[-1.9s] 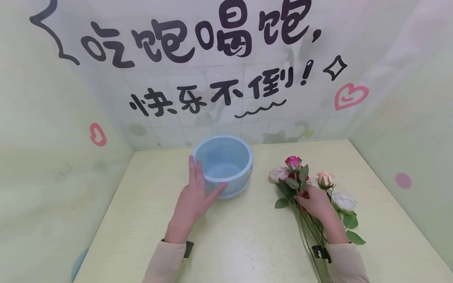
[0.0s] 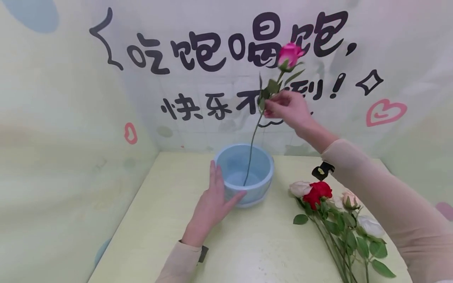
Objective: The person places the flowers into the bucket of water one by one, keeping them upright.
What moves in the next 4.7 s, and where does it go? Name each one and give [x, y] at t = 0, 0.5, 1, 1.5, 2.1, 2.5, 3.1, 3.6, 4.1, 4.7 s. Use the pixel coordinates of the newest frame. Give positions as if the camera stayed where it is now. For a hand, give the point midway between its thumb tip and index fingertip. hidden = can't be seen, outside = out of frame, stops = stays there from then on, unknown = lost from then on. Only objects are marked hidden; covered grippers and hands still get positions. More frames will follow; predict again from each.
magenta rose: [264, 108] [255, 128] [258, 129] [259, 133] stops
peach rose: [350, 228] [350, 228] [350, 228] [350, 228] [350, 228] [350, 228] [350, 228] [350, 228] [350, 228] [360, 240]
right hand: [259, 105] [249, 129] [254, 126] [253, 134] [255, 143] [275, 128] [316, 157] [333, 195] [343, 230] [339, 238]

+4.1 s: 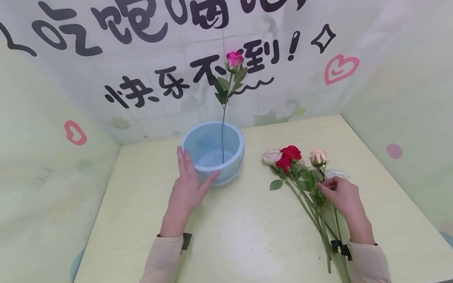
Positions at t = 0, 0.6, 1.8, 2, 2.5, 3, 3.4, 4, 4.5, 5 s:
peach rose: [321, 190] [318, 193] [292, 126] [271, 98] [229, 77] [220, 102] [223, 122] [222, 129] stops
right hand: [312, 187] [309, 195] [285, 134] [263, 107] [223, 87] [216, 109] [218, 130] [217, 138] stops

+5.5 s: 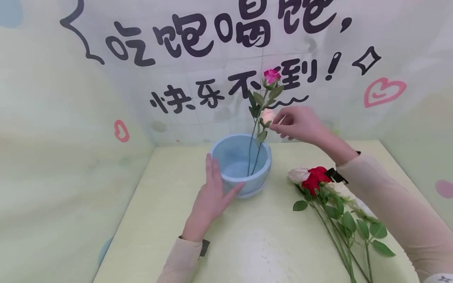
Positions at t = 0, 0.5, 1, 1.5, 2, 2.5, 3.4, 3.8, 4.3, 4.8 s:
cream rose: [345, 226] [345, 226] [345, 226] [345, 226] [345, 222] [340, 198] [282, 91] [260, 108] [256, 121] [253, 130]
right hand: [266, 131] [327, 160] [343, 210] [338, 218] [339, 218] [334, 181] [286, 77] [260, 95] [255, 115] [249, 129]

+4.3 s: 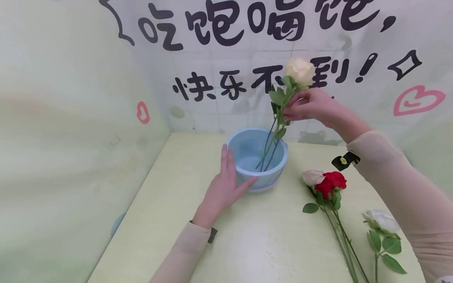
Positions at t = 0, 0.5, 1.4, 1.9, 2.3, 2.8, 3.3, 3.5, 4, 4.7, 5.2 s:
cream rose: [282, 116] [277, 126] [274, 137] [274, 138] [273, 137] stops
right hand: [279, 111] [271, 125] [268, 137] [267, 137] [268, 136] [271, 134] [288, 143] [300, 157] [331, 193] [331, 209] [330, 209]

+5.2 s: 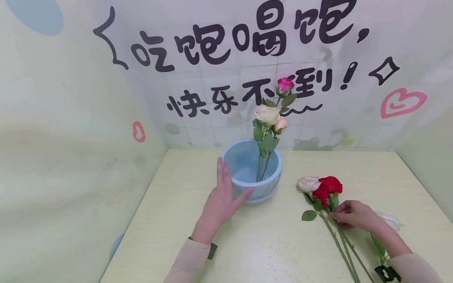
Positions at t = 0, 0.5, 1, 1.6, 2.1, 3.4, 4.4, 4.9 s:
red rose: [342, 231] [341, 230] [341, 228] [341, 217] [331, 201] [293, 118] [269, 146] [271, 147]
right hand: [327, 214] [322, 213] [322, 210] [321, 193] [315, 167] [292, 90] [264, 131] [265, 133]

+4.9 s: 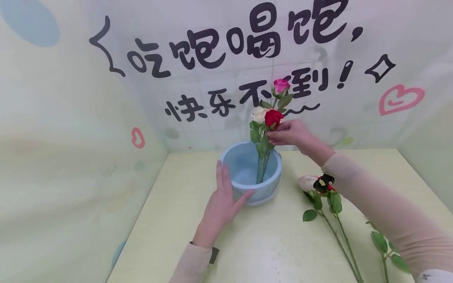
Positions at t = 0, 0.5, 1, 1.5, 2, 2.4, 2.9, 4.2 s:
pale pink rose: [326, 219] [326, 219] [326, 219] [326, 219] [326, 219] [326, 219] [324, 220] [314, 165]
right hand: [263, 135] [263, 141] [272, 154] [286, 176] [313, 211] [315, 220] [317, 221] [308, 158]

